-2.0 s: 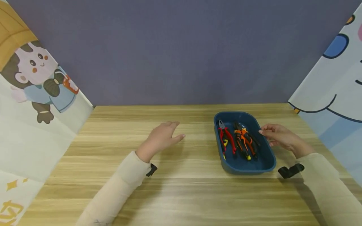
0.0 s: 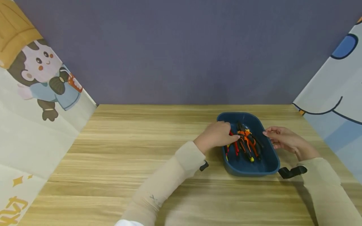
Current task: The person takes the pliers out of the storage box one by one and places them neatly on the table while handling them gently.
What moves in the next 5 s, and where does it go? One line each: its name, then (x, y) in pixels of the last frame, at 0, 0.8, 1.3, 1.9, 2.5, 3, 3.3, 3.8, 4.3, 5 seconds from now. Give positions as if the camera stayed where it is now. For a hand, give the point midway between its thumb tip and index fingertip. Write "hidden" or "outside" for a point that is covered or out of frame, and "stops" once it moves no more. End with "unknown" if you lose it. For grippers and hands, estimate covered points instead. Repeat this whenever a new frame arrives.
orange and black needle-nose pliers: (244, 138) (244, 138) hidden hidden hidden hidden hidden (249, 131) (249, 117) (235, 119)
left hand: (235, 140) (258, 142) (261, 142) (263, 142) (261, 144) (263, 139) (263, 138) (257, 131) (245, 129) (231, 132)

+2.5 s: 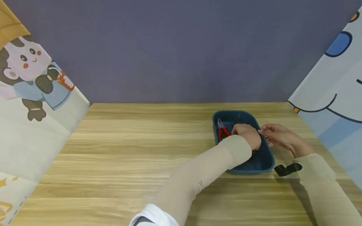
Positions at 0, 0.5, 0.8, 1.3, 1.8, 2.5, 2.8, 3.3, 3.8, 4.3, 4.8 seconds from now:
orange and black needle-nose pliers: hidden hidden hidden (242, 129) (242, 116) (229, 117) (221, 118) (214, 121) (213, 127) (209, 130) (208, 131)
left hand: (256, 143) (258, 138) (258, 137) (251, 130) (239, 128) (225, 132) (217, 133) (212, 136) (212, 141) (208, 143) (209, 145)

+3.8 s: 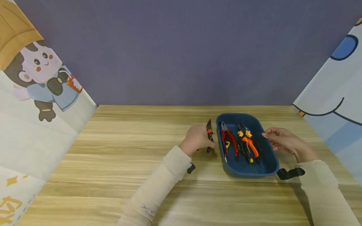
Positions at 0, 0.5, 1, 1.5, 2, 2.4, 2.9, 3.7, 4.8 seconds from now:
orange and black needle-nose pliers: (209, 134) (207, 137) (207, 138) (208, 139) (207, 138) (207, 138) (208, 138) (201, 147) (201, 147)
left hand: (213, 146) (210, 147) (210, 150) (213, 151) (213, 152) (214, 152) (212, 149) (214, 142) (235, 141)

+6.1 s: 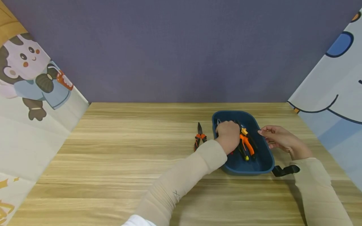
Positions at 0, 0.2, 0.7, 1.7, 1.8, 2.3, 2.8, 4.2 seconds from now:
red and black diagonal cutting pliers: hidden hidden hidden hidden hidden (219, 128) (218, 127) (230, 125)
left hand: (235, 136) (234, 138) (238, 139) (237, 142) (237, 140) (234, 140) (233, 138) (238, 142)

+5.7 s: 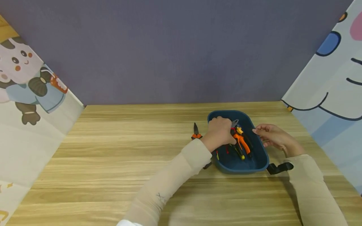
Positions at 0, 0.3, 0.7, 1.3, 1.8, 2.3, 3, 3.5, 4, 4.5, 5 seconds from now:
red and black diagonal cutting pliers: (232, 130) (226, 128) (215, 129) (198, 130) (188, 131) (185, 134) stops
left hand: (234, 140) (226, 139) (213, 138) (198, 137) (189, 135) (186, 138) (185, 137) (186, 136) (185, 135) (185, 135) (185, 138)

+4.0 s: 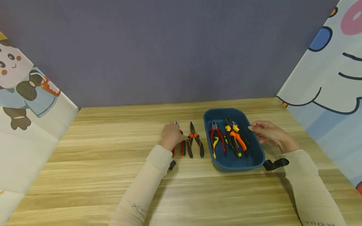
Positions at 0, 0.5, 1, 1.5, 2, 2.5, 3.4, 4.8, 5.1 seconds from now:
left hand: (182, 134) (182, 134) (181, 138) (182, 131) (191, 128) (207, 129) (228, 134) (225, 137) (224, 138)

